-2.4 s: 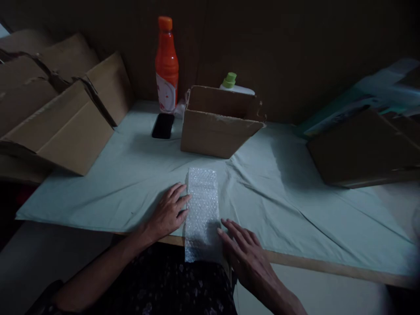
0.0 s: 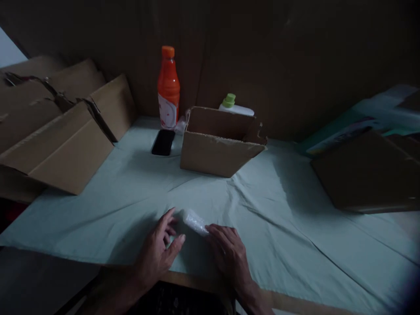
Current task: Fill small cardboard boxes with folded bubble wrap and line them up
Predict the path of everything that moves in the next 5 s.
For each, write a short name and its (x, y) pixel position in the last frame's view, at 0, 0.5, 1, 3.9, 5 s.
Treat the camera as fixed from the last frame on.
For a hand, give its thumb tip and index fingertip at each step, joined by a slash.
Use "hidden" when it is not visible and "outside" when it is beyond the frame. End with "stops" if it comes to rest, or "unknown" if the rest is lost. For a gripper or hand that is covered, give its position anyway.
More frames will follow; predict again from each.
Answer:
bubble wrap strip: (194, 222) (208, 230) hidden hidden hidden
small cardboard box with red and white packets: (220, 143) (220, 143) (224, 146) (262, 219) outside
left hand: (181, 232)/(177, 209) (197, 223)/(193, 197) (191, 150)/(201, 148) (210, 201)/(209, 180) (403, 289)/(379, 226)
right hand: (210, 235)/(202, 230) (224, 239)/(218, 219) unknown

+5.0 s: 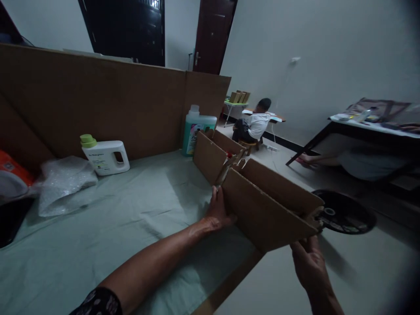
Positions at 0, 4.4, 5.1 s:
small cardboard box with red and white packets: (269, 206) (234, 189) (234, 189)
small cardboard box with red snack bag: hidden (23, 231) (63, 195)
bubble wrap strip: (66, 186) (66, 186) (153, 213)
left hand: (238, 221)/(221, 186) outside (10, 274)/(8, 250)
right hand: (292, 233)/(297, 217) (92, 241)/(97, 215) (149, 217)/(149, 225)

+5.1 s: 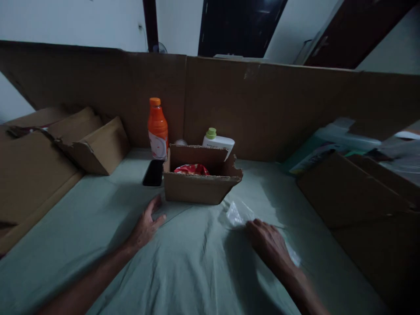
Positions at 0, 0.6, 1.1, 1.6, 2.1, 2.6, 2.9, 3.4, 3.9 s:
bubble wrap strip: (253, 226) (185, 239) (185, 240) (179, 244) (189, 283) (177, 285) (176, 264) (173, 267) (172, 268)
left hand: (164, 213)/(159, 196) (158, 232)/(160, 212) (170, 202)/(163, 183) (150, 235)/(159, 223) (179, 225)/(189, 224) outside/(176, 314) (162, 291)/(169, 259) (159, 313)/(169, 290) (162, 287)/(166, 263)
right hand: (251, 229)/(249, 236) (205, 231)/(203, 222) (219, 207)/(219, 198) (210, 240)/(208, 239) outside/(213, 303) outside outside (189, 304)/(178, 300) (186, 294)/(177, 284)

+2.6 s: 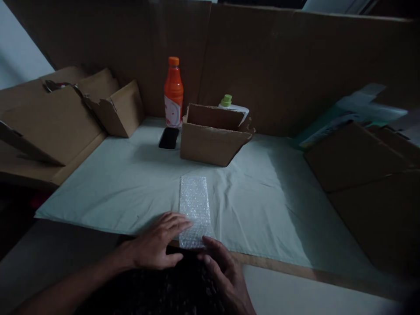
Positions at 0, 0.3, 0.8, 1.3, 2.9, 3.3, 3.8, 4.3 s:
bubble wrap strip: (195, 212) (193, 202) (191, 202) (190, 204) hidden (234, 130) (232, 131) (231, 133)
left hand: (177, 249)/(195, 226) (182, 217)/(186, 200) (181, 227)/(189, 214) (182, 214)/(185, 200) (196, 146)/(194, 121) (196, 142)/(202, 140) (196, 139)/(201, 130) (193, 150)/(186, 136)
right hand: (204, 255)/(199, 239) (208, 244)/(204, 226) (204, 224)/(195, 222) (201, 219)/(194, 214) unknown

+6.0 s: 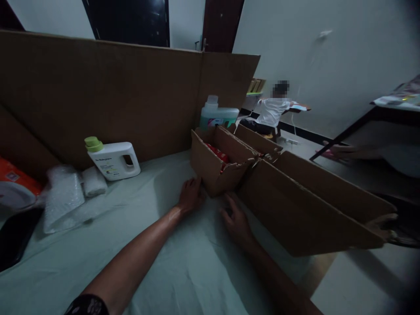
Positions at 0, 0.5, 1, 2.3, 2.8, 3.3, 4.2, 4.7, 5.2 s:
small cardboard box with white and purple packs: outside outside outside outside outside (75, 251) (58, 264) (31, 279) (61, 215)
bubble wrap strip: (64, 199) (64, 199) (64, 199) (64, 199) (64, 199) (64, 199) (163, 208) (178, 223) (178, 223)
left hand: (202, 195)/(201, 179) (185, 297)/(187, 259) outside unknown

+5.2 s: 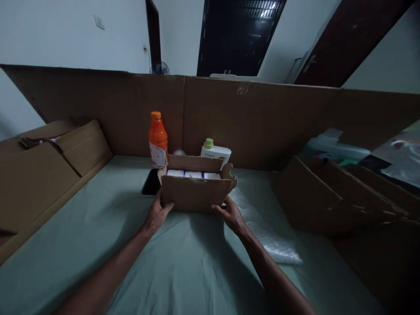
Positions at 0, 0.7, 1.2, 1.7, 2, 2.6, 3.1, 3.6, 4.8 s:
bubble wrap strip: (269, 234) (258, 228) (208, 289) (206, 267) (189, 262) (196, 256) (178, 261) (165, 255) (172, 254)
left hand: (174, 201)/(171, 187) (176, 251)/(175, 235) (175, 252)/(180, 252) (155, 257)/(154, 250) (138, 248)/(137, 233) (164, 267)/(172, 259) (163, 261)/(170, 248) (150, 250)/(155, 234) (159, 267)/(168, 247)
right hand: (212, 204)/(213, 195) (258, 240)/(252, 240) outside (286, 292)/(264, 267) (265, 289)/(249, 263) (249, 262)/(247, 253) (211, 260)/(212, 246) (185, 255)/(180, 248) (186, 245)/(191, 249)

